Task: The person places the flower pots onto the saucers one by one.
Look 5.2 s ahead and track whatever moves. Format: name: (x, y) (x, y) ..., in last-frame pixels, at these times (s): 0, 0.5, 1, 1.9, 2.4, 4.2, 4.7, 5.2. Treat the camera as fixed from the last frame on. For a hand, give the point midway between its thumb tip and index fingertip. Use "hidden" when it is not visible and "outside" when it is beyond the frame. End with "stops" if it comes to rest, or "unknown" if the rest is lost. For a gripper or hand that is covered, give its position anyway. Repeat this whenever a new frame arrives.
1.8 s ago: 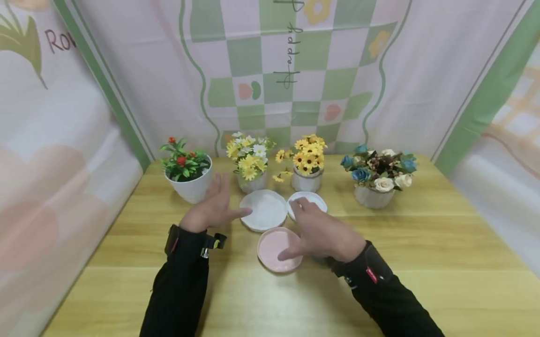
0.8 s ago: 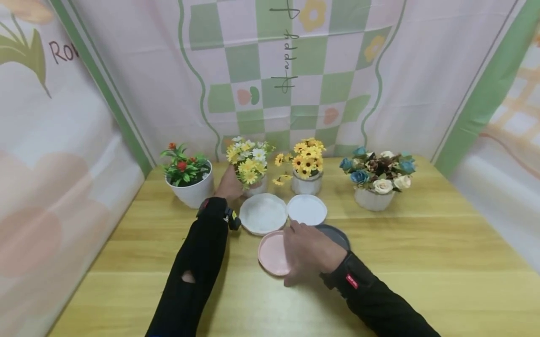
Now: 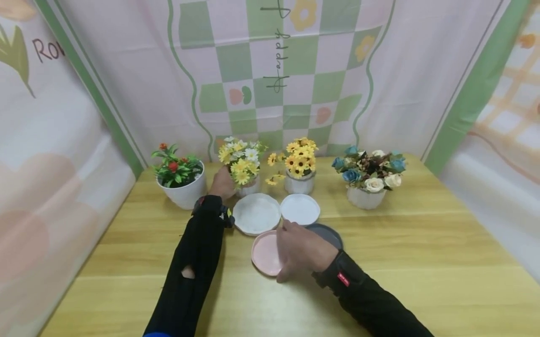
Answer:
pot of yellow and white daisies: (243, 166) (243, 167) (241, 167) (231, 170) (226, 172) hidden (202, 195) (201, 203)
white pot with red flowers: (181, 179) (181, 179) (181, 179) (181, 179) (174, 179) (165, 180) stops

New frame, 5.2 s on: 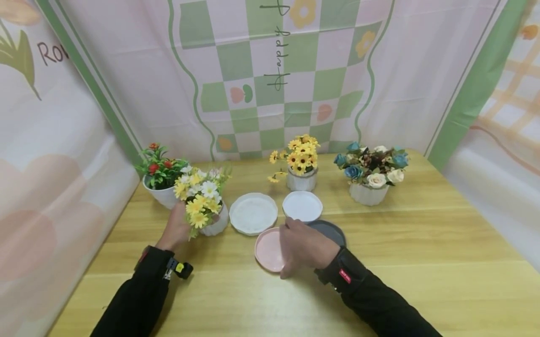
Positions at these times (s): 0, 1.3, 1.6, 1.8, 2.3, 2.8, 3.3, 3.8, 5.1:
pot of yellow and white daisies: (204, 201) (212, 218) (215, 219) (217, 220) (224, 222) (230, 225) (232, 221) (249, 223) (275, 229)
left hand: (215, 205) (205, 229) unknown
right hand: (293, 255) (293, 256) (293, 255) (293, 255) (293, 255) (293, 256) (293, 256) (292, 259) (304, 266)

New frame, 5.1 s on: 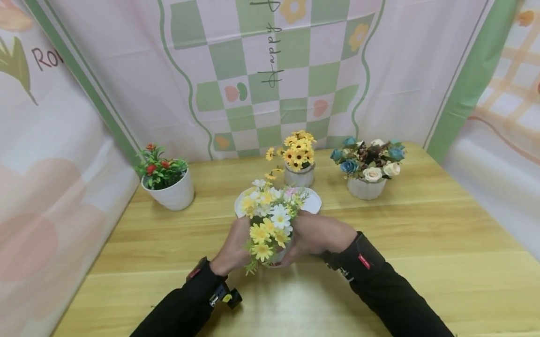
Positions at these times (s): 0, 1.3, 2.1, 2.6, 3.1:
pot of yellow and white daisies: (271, 226) (266, 233) (253, 238) (243, 238) (232, 237)
left hand: (284, 229) (266, 240) (246, 252) (237, 251) unknown

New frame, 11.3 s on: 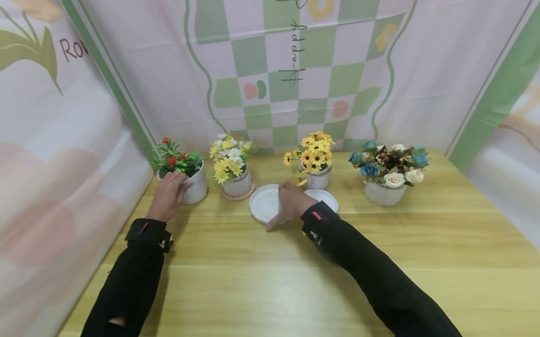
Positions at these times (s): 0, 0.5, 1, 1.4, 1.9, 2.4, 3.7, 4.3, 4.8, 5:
white pot with red flowers: (182, 173) (182, 173) (181, 173) (182, 173) (182, 174) (182, 173) (182, 180) (182, 186) (182, 191) (181, 192)
large white scalloped saucer: (272, 204) (272, 206) (271, 216) (271, 226) (273, 240) (275, 249) stops
left hand: (203, 183) (203, 183) (202, 183) (203, 184) (203, 183) (203, 182) (203, 190) (203, 197) (203, 201) (204, 204)
right hand: (286, 206) (286, 207) (286, 217) (286, 228) (288, 242) (292, 251) stops

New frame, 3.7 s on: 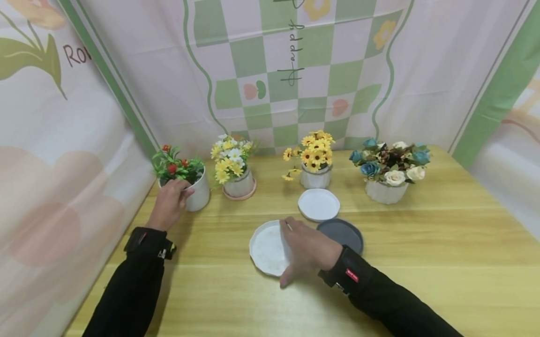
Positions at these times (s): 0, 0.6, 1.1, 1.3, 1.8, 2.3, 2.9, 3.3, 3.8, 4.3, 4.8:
white pot with red flowers: (183, 181) (183, 186) (183, 191) (182, 193) (182, 200) (182, 207) (183, 214) (184, 219) (192, 225) (204, 228) (215, 231)
left hand: (204, 190) (204, 197) (205, 202) (205, 205) (205, 212) (205, 220) (206, 230) (208, 238) (216, 245) (229, 250) (238, 256)

